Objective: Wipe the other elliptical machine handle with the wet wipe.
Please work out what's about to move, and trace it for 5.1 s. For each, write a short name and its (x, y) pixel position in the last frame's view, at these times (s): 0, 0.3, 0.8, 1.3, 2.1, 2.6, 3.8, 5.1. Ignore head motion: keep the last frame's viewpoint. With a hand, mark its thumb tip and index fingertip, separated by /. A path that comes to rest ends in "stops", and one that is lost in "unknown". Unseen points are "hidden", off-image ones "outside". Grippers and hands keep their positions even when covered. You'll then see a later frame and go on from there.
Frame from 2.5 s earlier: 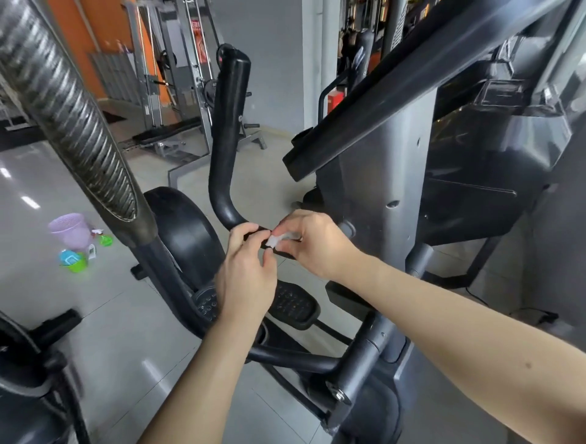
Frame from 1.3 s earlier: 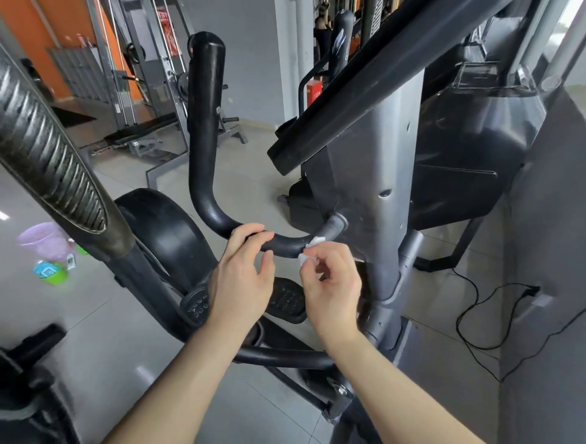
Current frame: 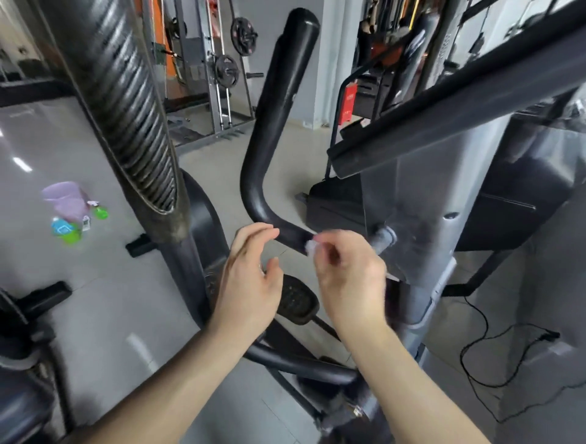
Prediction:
white wet wipe: (311, 247) (268, 216) (309, 265) (108, 337) (150, 206) (219, 193) (258, 234) (293, 248)
left hand: (272, 260)/(278, 231) (265, 260)/(266, 225) (286, 292)/(293, 274) (108, 340)/(108, 334) (148, 204)/(146, 203) (222, 189)/(218, 189) (242, 169)/(246, 172) (245, 174)/(255, 174)
right hand: (321, 244)/(310, 245) (275, 222)/(269, 213) (314, 272)/(316, 277) (109, 356)/(94, 336) (157, 194)/(161, 206) (219, 184)/(217, 192) (260, 230)/(266, 225) (292, 248)/(295, 245)

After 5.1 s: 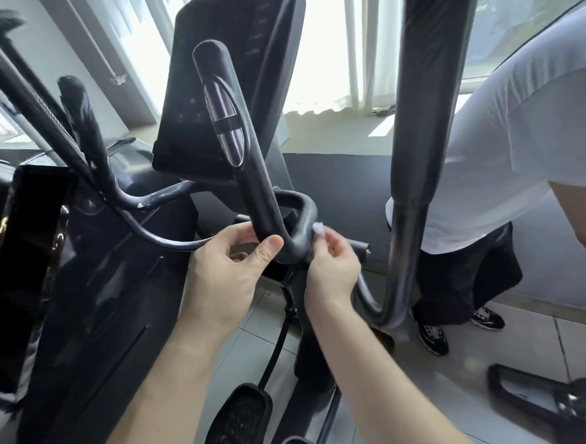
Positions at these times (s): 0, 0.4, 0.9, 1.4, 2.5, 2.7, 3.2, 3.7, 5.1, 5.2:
white wet wipe: (318, 229) (324, 214) (294, 271) (245, 270) (282, 218) (284, 230) (293, 222) (287, 216) (275, 227) (285, 223)
left hand: (273, 233)/(271, 226) (273, 237)/(273, 227) (267, 252)/(271, 233) (234, 283)/(237, 268) (280, 213)/(287, 225) (279, 222)/(290, 236) (289, 217)/(297, 230) (285, 212)/(292, 216) (269, 219)/(279, 228) (281, 217)/(289, 225)
right hand: (317, 230)/(313, 229) (321, 216)/(319, 214) (291, 267)/(291, 266) (252, 275)/(255, 272) (266, 253)/(273, 237) (265, 253)/(275, 235) (267, 255)/(277, 233) (265, 256)/(276, 234) (293, 271)/(274, 227) (293, 270)/(272, 226)

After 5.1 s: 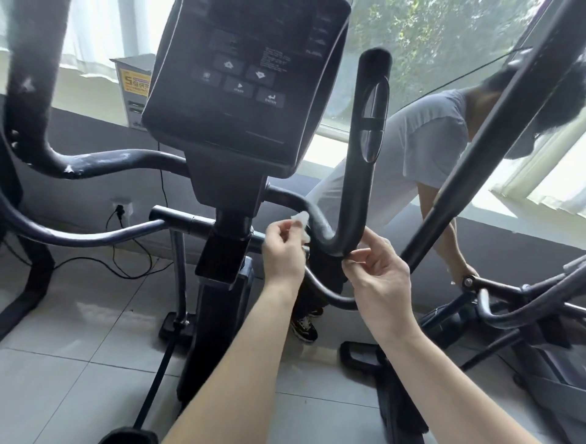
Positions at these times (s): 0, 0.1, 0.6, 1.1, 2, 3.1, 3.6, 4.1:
white wet wipe: (300, 222) (313, 220) (360, 266) outside hidden hidden hidden hidden
left hand: (301, 214)/(300, 224) (315, 213)/(313, 222) (359, 270)/(362, 275) outside unknown
right hand: (346, 263)/(350, 221) (347, 261)/(351, 221) (372, 274)/(371, 245) outside unknown

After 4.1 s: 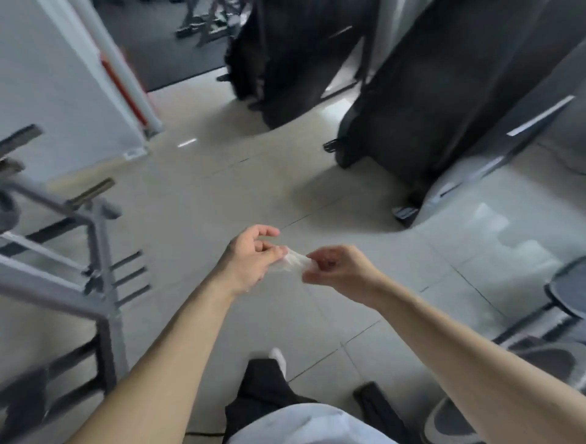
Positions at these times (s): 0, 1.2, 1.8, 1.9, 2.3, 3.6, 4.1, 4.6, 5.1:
white wet wipe: (293, 262) outside outside outside outside outside outside outside outside
left hand: (283, 248)/(277, 237) outside outside outside outside outside outside outside outside
right hand: (304, 276)/(305, 269) outside outside outside outside outside outside outside outside

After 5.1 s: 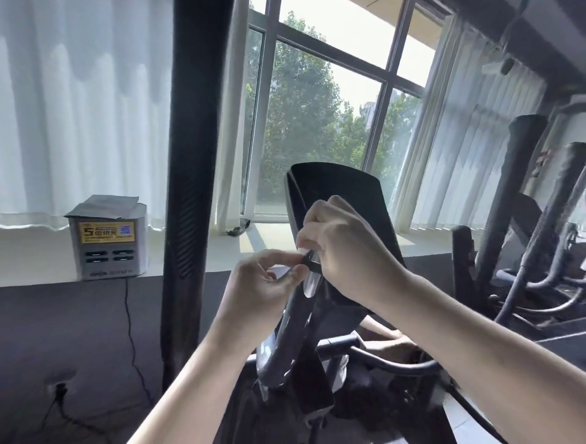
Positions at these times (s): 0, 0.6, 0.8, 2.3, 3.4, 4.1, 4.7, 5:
white wet wipe: (314, 255) (322, 222) (327, 252) (322, 291) (316, 330) (315, 306) (305, 340) (306, 314)
left hand: (303, 265)/(306, 258) (302, 265)/(305, 259) (302, 266)/(307, 261) (295, 296)/(297, 286) (291, 307)/(297, 295) (285, 312)/(295, 309) (278, 322)/(287, 314) (277, 321)/(288, 316)
right hand: (318, 243)/(305, 250) (329, 222)/(320, 223) (331, 254)/(323, 253) (321, 292)/(322, 292) (311, 327)/(317, 327) (316, 305)/(316, 301) (305, 340)/(306, 338) (307, 316)/(308, 311)

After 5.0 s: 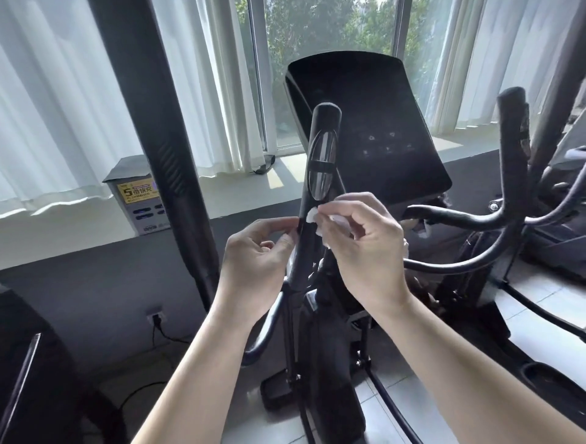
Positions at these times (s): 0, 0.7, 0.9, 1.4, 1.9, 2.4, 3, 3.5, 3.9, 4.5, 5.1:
white wet wipe: (318, 217) (311, 244) (308, 219) (294, 254) (290, 250) (291, 244) (328, 280) (338, 301) (321, 220) (311, 239) (304, 275)
left hand: (290, 229)/(299, 223) (288, 255)/(296, 246) (287, 254)/(295, 249) (283, 263)/(287, 258) (283, 268)/(286, 262) (280, 275)/(283, 264) (295, 275)/(299, 268) (337, 293)/(343, 292) (297, 253)/(297, 245) (289, 255)/(299, 246) (284, 264)/(297, 255)
right hand: (319, 219)/(319, 213) (311, 242)/(313, 241) (313, 216)/(315, 217) (303, 246)/(296, 247) (302, 243)/(292, 245) (304, 237)/(296, 242) (328, 273)/(333, 269) (340, 293)/(337, 287) (326, 227)/(323, 221) (323, 234)/(316, 235) (311, 277)/(308, 278)

